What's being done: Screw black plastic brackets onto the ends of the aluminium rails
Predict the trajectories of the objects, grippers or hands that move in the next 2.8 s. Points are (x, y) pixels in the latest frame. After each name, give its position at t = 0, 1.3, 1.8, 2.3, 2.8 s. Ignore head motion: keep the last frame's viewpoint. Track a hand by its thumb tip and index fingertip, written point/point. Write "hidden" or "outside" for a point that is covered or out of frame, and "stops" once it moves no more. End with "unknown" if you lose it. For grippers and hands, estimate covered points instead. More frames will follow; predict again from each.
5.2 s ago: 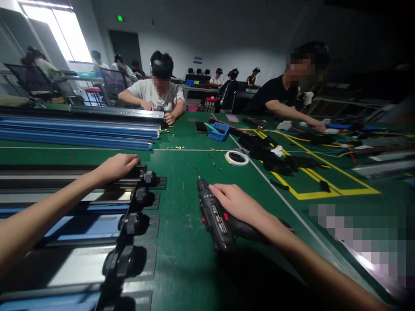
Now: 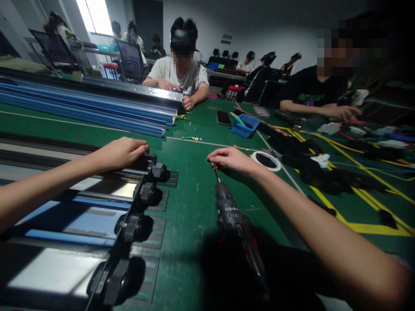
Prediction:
left hand: (147, 148)/(147, 154) (129, 130)/(131, 127) (140, 140)/(139, 142) (148, 160)/(143, 172) (150, 160)/(149, 170)

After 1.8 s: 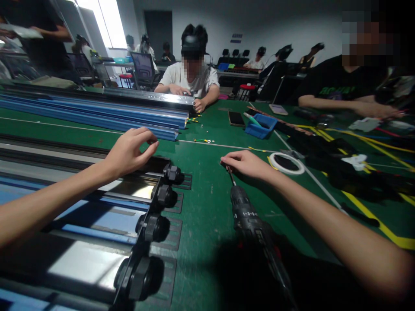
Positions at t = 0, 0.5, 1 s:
left hand: (156, 144)/(155, 146) (165, 164)/(160, 175) (166, 164)/(165, 173)

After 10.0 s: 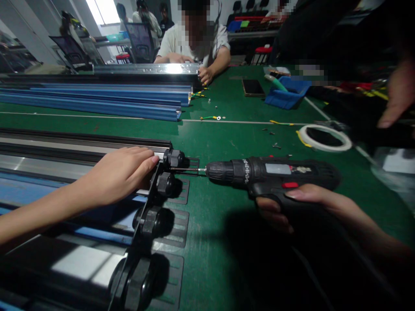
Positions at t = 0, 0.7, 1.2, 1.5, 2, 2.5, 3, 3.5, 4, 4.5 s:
left hand: (159, 160)/(145, 173) (156, 163)/(156, 167) unknown
right hand: (286, 190)/(273, 208) (296, 197)/(274, 210) (295, 198)/(270, 210) (290, 197)/(264, 209) (296, 198)/(269, 210) (295, 199)/(268, 210) (293, 200)/(273, 213) (290, 200)/(274, 215) (291, 199)/(273, 215) (289, 200)/(267, 213)

